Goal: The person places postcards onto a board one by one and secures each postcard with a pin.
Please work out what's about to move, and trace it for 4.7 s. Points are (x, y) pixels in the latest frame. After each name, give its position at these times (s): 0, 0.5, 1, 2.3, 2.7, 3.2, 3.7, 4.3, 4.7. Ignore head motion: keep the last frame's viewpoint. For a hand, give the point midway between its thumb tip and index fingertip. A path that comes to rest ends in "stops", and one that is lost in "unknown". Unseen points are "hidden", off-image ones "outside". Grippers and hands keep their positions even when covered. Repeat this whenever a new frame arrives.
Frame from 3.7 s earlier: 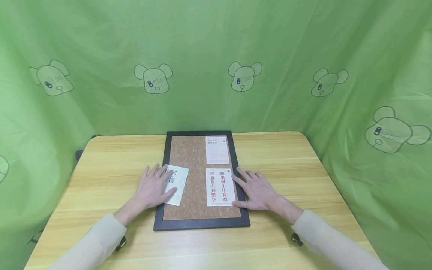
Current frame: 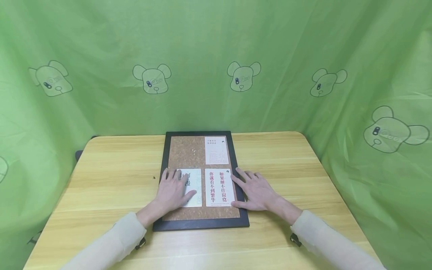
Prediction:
small dark push pin: (154, 177) (154, 177) (154, 177) (154, 177) (155, 177) (154, 176) (153, 176) (159, 174) (169, 174)
left hand: (203, 183) (202, 181) (190, 177) (166, 177) (167, 177) (166, 177) (165, 177) (171, 175) (181, 174)

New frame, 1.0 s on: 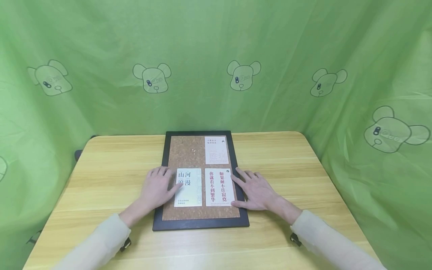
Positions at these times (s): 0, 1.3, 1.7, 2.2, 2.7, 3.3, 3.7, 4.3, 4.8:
small dark push pin: (154, 177) (154, 177) (155, 177) (154, 176) (153, 176) (159, 173) (169, 173) (182, 173) (189, 171)
left hand: (190, 176) (166, 177) (167, 177) (166, 177) (165, 177) (171, 175) (181, 174) (193, 175) (200, 173)

